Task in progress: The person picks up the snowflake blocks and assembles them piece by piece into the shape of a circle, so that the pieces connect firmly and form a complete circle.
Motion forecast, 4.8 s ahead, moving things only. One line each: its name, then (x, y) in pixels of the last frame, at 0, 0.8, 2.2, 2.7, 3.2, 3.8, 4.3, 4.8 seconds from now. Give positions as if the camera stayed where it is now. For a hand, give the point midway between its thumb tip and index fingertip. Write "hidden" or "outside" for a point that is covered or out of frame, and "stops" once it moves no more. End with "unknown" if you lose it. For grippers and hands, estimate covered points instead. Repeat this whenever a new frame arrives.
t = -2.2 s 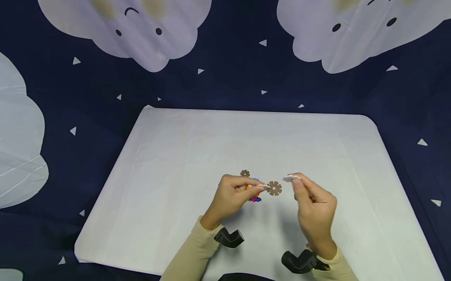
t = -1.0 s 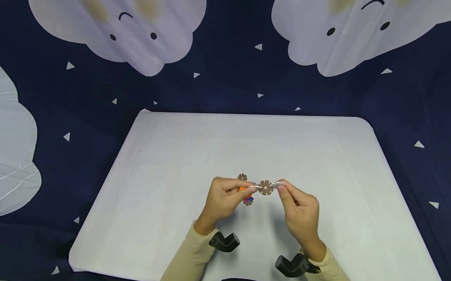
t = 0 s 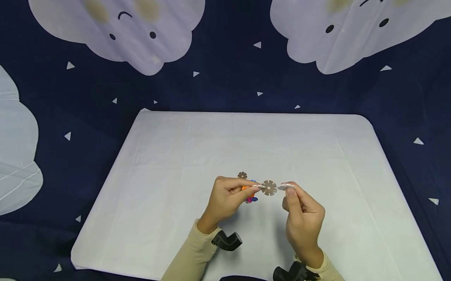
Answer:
multicolored snowflake block chain: (254, 191) (254, 189) (243, 182) (238, 183) (239, 186) (236, 191) (236, 194) (242, 213)
white snowflake block: (284, 187) (281, 182) (261, 167) (256, 169) (257, 170) (259, 171) (262, 173) (253, 185)
brown snowflake block: (247, 199) (247, 199) (247, 199) (249, 194) (253, 188) (271, 174) (271, 176) (259, 182)
left hand: (260, 191) (258, 185) (242, 175) (238, 175) (240, 175) (241, 177) (244, 179) (250, 186)
right hand: (286, 187) (281, 189) (251, 194) (250, 196) (255, 192) (273, 179) (273, 180) (264, 187)

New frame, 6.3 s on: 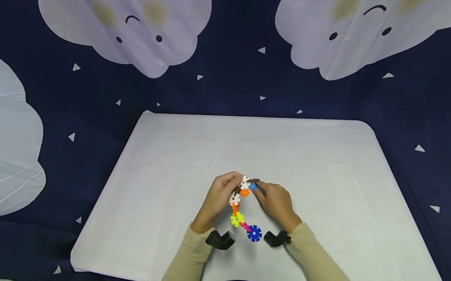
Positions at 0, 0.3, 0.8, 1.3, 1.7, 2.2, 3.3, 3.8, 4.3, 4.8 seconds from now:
multicolored snowflake block chain: (236, 212) (237, 214) (236, 215) (231, 211) (236, 211) (242, 214) (239, 219) (249, 213) (222, 200) (232, 207)
white snowflake block: (245, 183) (247, 185) (247, 186) (244, 186) (249, 187) (255, 192) (252, 199) hidden hidden hidden
brown snowflake block: (254, 180) (256, 183) (256, 185) (253, 187) (259, 188) (266, 195) (260, 200) (253, 200) (247, 198) (241, 197)
light blue snowflake block: (253, 187) (256, 188) (257, 188) (269, 186) (277, 193) (283, 197) (273, 202) (258, 192) (223, 184) (230, 186)
left hand: (245, 181) (247, 183) (246, 184) (244, 185) (248, 188) (254, 194) (254, 198) (256, 196) (220, 185) (231, 187)
right hand: (254, 188) (253, 186) (255, 188) (271, 188) (276, 195) (280, 199) (272, 202) (260, 193) (250, 182) (249, 184)

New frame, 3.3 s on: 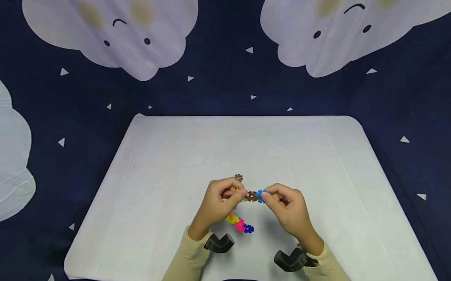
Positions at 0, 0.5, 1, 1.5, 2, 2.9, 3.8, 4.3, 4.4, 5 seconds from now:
multicolored snowflake block chain: (232, 215) (241, 210) (215, 198) (225, 204) (231, 210) (231, 205) (234, 205) (233, 201) (235, 202) (229, 209)
brown snowflake block: (252, 196) (245, 197) (239, 195) (233, 194) (228, 193) (232, 195) (233, 196) hidden hidden hidden
light blue snowflake block: (261, 196) (247, 188) (216, 182) (226, 184) (236, 183) (240, 186) (241, 188) (233, 187) (230, 188) (224, 194)
brown snowflake block: (238, 178) (238, 178) (238, 178) (241, 179) (254, 180) (246, 186) (248, 187) (239, 186) (237, 186) (230, 192)
left hand: (245, 194) (248, 193) (213, 184) (223, 185) (233, 186) (238, 189) (238, 189) (234, 188) (233, 188) (227, 197)
right hand: (263, 197) (252, 190) (243, 180) (242, 181) (260, 185) (249, 191) (250, 189) (243, 191) (241, 191) (234, 197)

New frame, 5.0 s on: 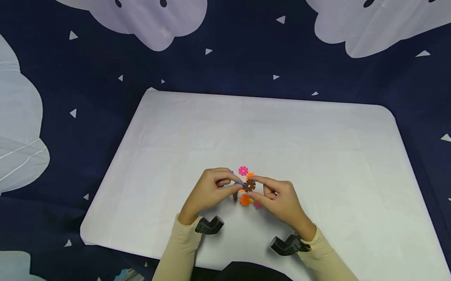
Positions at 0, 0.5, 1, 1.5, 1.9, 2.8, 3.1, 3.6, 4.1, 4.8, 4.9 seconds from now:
multicolored snowflake block chain: (245, 200) (233, 198) (235, 194) (239, 192) (242, 193) (245, 193) (244, 194) (236, 195) (240, 199) (246, 200) (246, 200)
light blue snowflake block: (240, 184) (232, 183) (236, 180) (241, 179) (246, 180) (250, 182) (247, 180) (226, 177) (226, 182) hidden hidden
brown snowflake block: (249, 185) (241, 184) (246, 182) (253, 182) (257, 182) (259, 184) (258, 183) (233, 178) (232, 184) (239, 179) (240, 180)
orange snowflake block: (250, 176) (250, 176) (258, 178) (265, 183) (269, 183) (267, 184) (267, 182) (242, 176) (239, 182) (247, 178) (247, 178)
pink snowflake block: (243, 171) (243, 171) (243, 171) (243, 171) (243, 171) (243, 171) (243, 171) (243, 171) (243, 171) (259, 178) (258, 179)
left hand: (243, 187) (234, 186) (240, 184) (246, 183) (252, 184) (255, 186) (253, 184) (228, 180) (229, 183) (236, 182) (237, 181)
right hand: (250, 188) (251, 178) (257, 181) (266, 187) (270, 186) (269, 185) (268, 183) (253, 171) (243, 171) (261, 180) (260, 180)

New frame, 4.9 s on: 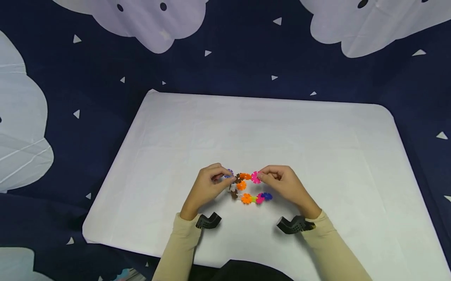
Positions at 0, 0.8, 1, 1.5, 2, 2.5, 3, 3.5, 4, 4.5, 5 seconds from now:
multicolored snowflake block chain: (245, 198) (246, 199) (246, 199) (246, 199) (247, 199) (234, 196) (234, 195) (243, 196) (247, 197) stops
light blue snowflake block: hidden (229, 180) (230, 180) (233, 182) (231, 181) (225, 180) (220, 179) (226, 180) (232, 182) (236, 184) hidden
orange snowflake block: (245, 176) (247, 181) (248, 180) (249, 181) (246, 180) (234, 174) (235, 173) (239, 175) (243, 180) (246, 182) (246, 182)
pink snowflake block: (256, 177) (259, 181) (259, 181) (259, 182) (254, 181) (239, 171) (242, 170) (248, 173) (252, 180) (256, 182) (256, 183)
orange snowflake block: (242, 186) (242, 186) (242, 186) (242, 186) (242, 186) (242, 186) (241, 185) (256, 180) (265, 179) stops
left hand: (236, 179) (244, 182) (245, 182) (249, 182) (246, 182) (232, 176) (237, 176) (246, 176) (255, 183) stops
right hand: (259, 178) (261, 182) (261, 181) (261, 182) (258, 182) (242, 182) (242, 186) (255, 183) (265, 183) (267, 185) (263, 183)

